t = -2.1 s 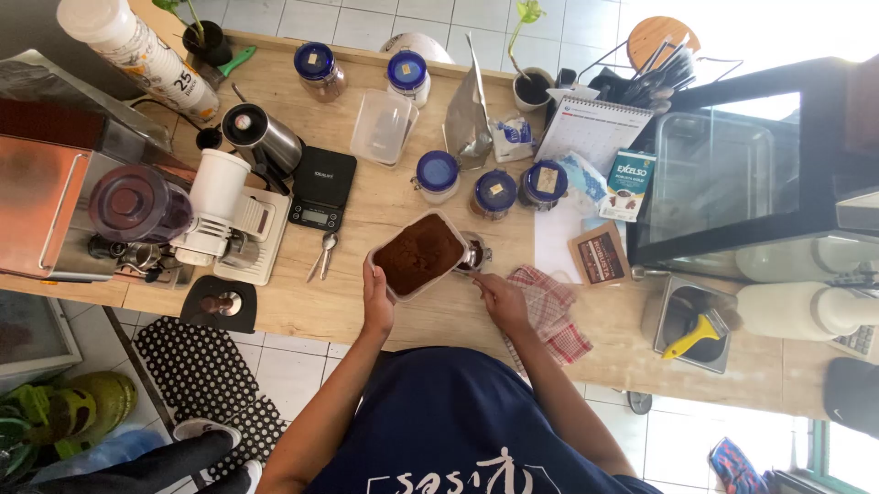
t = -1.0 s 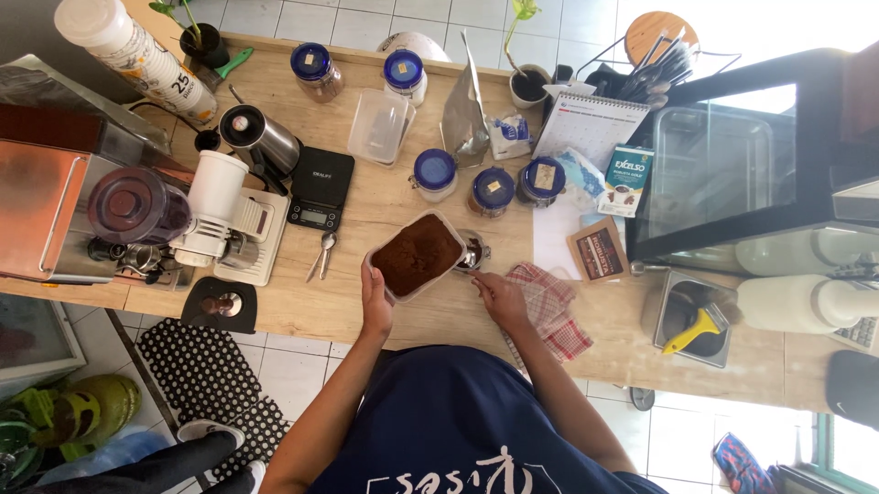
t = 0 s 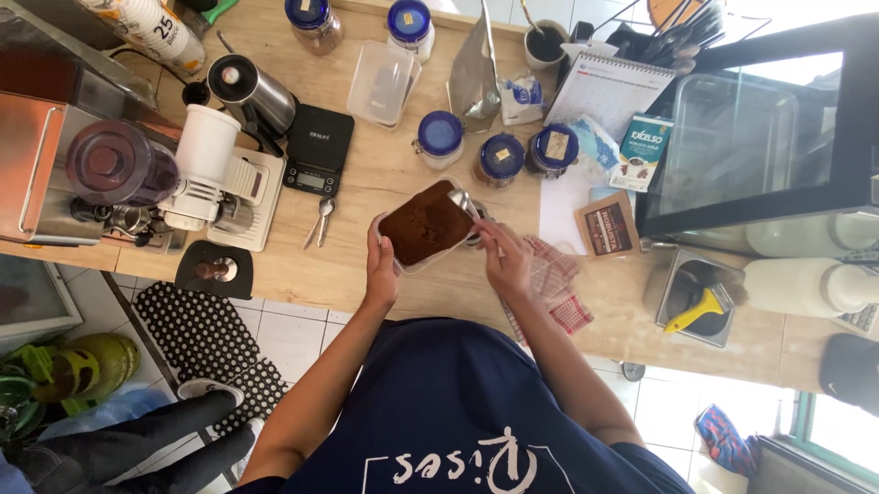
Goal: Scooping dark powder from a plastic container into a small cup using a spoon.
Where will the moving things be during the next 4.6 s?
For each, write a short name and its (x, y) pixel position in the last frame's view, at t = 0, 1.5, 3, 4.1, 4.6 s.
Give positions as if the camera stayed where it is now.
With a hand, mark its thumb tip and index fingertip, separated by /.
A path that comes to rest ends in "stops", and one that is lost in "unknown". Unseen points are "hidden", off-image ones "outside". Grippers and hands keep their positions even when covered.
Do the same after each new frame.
clear plastic container of dark powder: (426, 225) (418, 221) (428, 207) (406, 211) (421, 205)
metal measuring spoon: (471, 210) (482, 203) (478, 206) (491, 229) (484, 232)
left hand: (382, 235)/(377, 211) (377, 229)/(373, 208) (390, 220)/(378, 199) (366, 222)/(356, 204) (377, 221)/(371, 204)
right hand: (481, 230)/(473, 219) (519, 206)/(501, 201) (489, 220)/(482, 211) (496, 240)/(491, 240) (492, 254)/(484, 245)

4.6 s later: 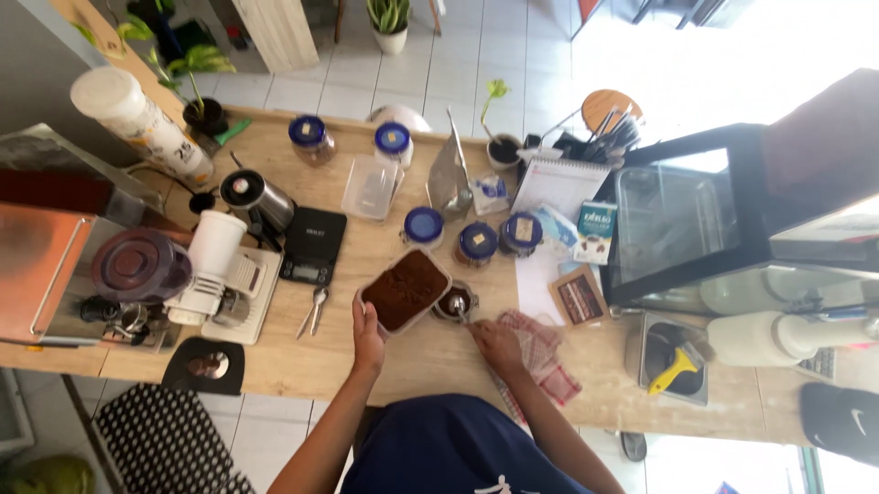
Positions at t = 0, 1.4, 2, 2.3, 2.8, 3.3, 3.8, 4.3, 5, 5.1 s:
clear plastic container of dark powder: (405, 291) (388, 305) (405, 295) (404, 292) (410, 293) (410, 303) (442, 313) (480, 320) (426, 308) (413, 305)
metal measuring spoon: (464, 313) (465, 315) (483, 289) (449, 297) (417, 303) (417, 318) (457, 327) (501, 326) (468, 303) (468, 296)
left hand: (365, 307)/(358, 292) (346, 320)/(340, 303) (380, 320)/(361, 298) (383, 312)/(366, 288) (395, 322)/(374, 290) (392, 330)/(376, 294) (438, 350)/(412, 302) (468, 350)/(444, 314) (417, 337)/(398, 300) (403, 335)/(383, 298)
right hand: (474, 333)/(465, 325) (476, 335)/(467, 327) (498, 310)/(499, 299) (462, 312)/(458, 305) (424, 320)/(420, 309) (425, 339)/(424, 324) (468, 340)/(463, 328) (522, 338)/(510, 328) (490, 304)/(478, 300) (495, 300)/(481, 294)

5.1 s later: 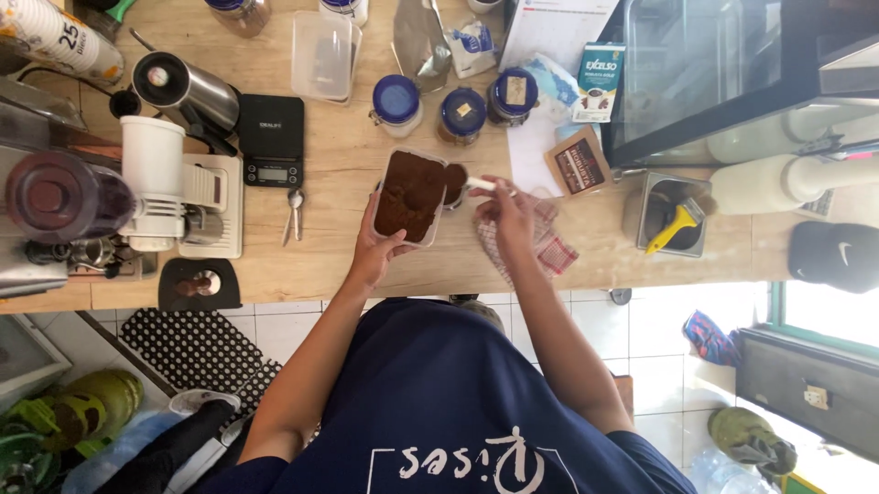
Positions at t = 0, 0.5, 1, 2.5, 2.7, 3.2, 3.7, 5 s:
clear plastic container of dark powder: (409, 198) (382, 194) (397, 198) (404, 179) (406, 179) (408, 181) (406, 182) (369, 165)
metal measuring spoon: (471, 181) (454, 191) (453, 190) (436, 172) (432, 175) (409, 172) (413, 184) (459, 185)
left hand: (405, 232)/(374, 194) (374, 229)/(348, 187) (386, 232)/(367, 191) (393, 212)/(372, 166) (393, 214)/(372, 168) (393, 216)/(373, 170) (392, 216)/(374, 171) (364, 197)/(336, 159)
right hand: (502, 182)/(485, 176) (461, 201)/(457, 192) (455, 210)/(450, 196) (446, 189)/(440, 177) (437, 190)/(433, 179) (421, 189)/(412, 179) (441, 195)/(427, 182) (483, 196)/(476, 184)

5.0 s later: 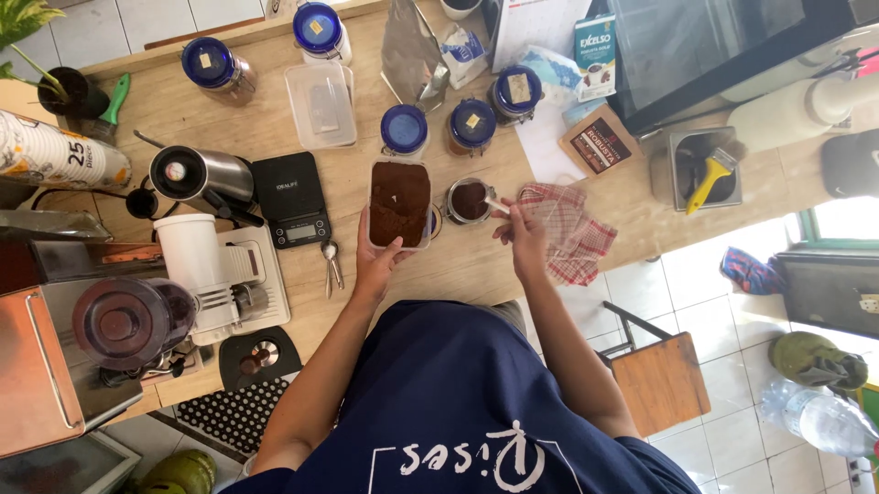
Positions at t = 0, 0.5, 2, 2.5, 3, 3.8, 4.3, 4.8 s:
clear plastic container of dark powder: (400, 204) (406, 204) (412, 205) (412, 203) (415, 203) (420, 202) stops
metal measuring spoon: (489, 202) (482, 212) (480, 210) (482, 206) (483, 213) (462, 208) (447, 221) (429, 231)
left hand: (404, 237)/(366, 205) (407, 239)/(371, 205) (413, 241)/(376, 206) (414, 239)/(376, 203) (415, 239)/(378, 205) (421, 240)/(384, 204) stops
right hand: (516, 208)/(505, 198) (489, 224)/(487, 213) (487, 231)/(487, 220) (497, 225)/(493, 215) (497, 236)/(494, 231) (483, 231)/(475, 218) (466, 246)/(456, 232) (448, 253)/(437, 236)

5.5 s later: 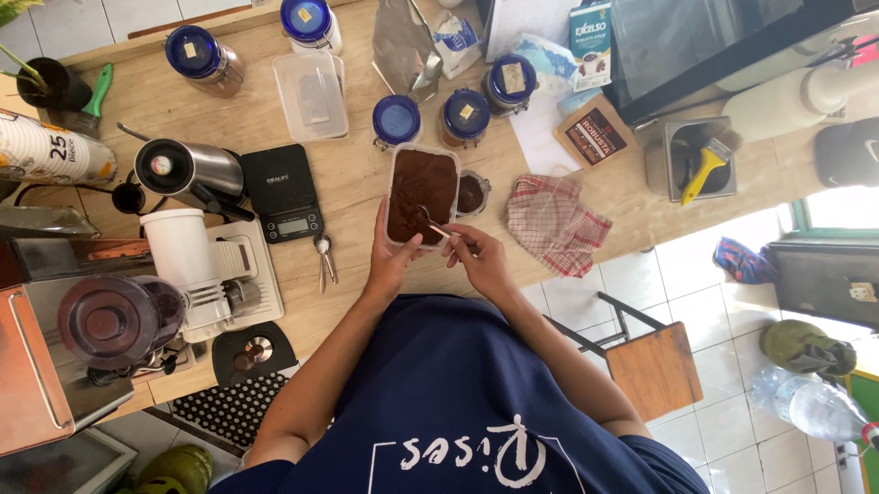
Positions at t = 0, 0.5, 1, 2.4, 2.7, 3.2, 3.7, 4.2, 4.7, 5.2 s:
clear plastic container of dark powder: (422, 196) (429, 200) (430, 202) (404, 200) (406, 200) (411, 196) (436, 197) (432, 196) (427, 198) (397, 198)
metal measuring spoon: (433, 225) (439, 220) (453, 216) (474, 209) (473, 209) (486, 196) (468, 177) (443, 197) (446, 207) (490, 184)
left hand: (420, 236)/(382, 198) (424, 239)/(391, 199) (424, 241)/(392, 201) (403, 236)/(368, 201) (404, 236)/(369, 201) (408, 232)/(373, 196) (432, 238)/(397, 191) (426, 237)/(391, 191) (423, 235)/(388, 192) (396, 231)/(363, 196)
right hand: (452, 240)/(443, 227) (464, 227)/(451, 218) (484, 218)/(468, 209) (479, 226)/(472, 221) (481, 225)/(472, 221) (492, 215)/(489, 208) (474, 200)/(470, 192) (465, 212)/(455, 206) (478, 211)/(465, 202) (522, 190)/(512, 181)

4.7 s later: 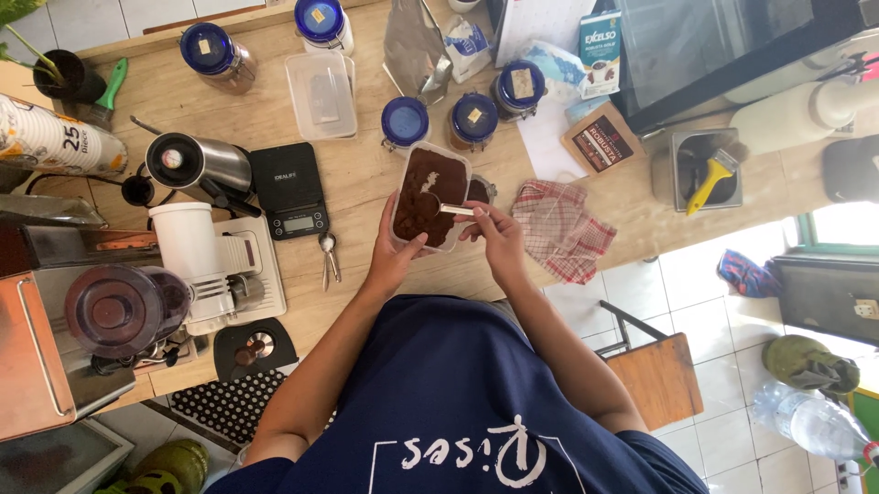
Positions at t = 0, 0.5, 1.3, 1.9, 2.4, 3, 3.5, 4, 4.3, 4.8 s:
clear plastic container of dark powder: (430, 198) (400, 197) (415, 201) (443, 213) (454, 222) (462, 203) (460, 224) (423, 212) (395, 218) (384, 230)
metal measuring spoon: (448, 207) (493, 186) (469, 203) (483, 200) hidden hidden hidden (463, 160) (468, 160) (387, 200)
left hand: (425, 234)/(391, 191) (398, 230)/(367, 194) (410, 234)/(380, 196) (434, 245)/(412, 202) (439, 242)/(421, 209) (423, 226)/(417, 205) (412, 259)/(418, 232) (377, 249)/(382, 220) (346, 242)/(357, 216) (336, 233)/(354, 215)
right hand: (480, 212)/(468, 202) (525, 192)/(514, 184) (482, 225)/(470, 215) (484, 201)/(482, 194) (498, 198)/(492, 192) (484, 197)/(488, 196) (462, 196)/(465, 198) (488, 170)/(472, 161) (496, 166)/(479, 160) (401, 215)/(391, 209)

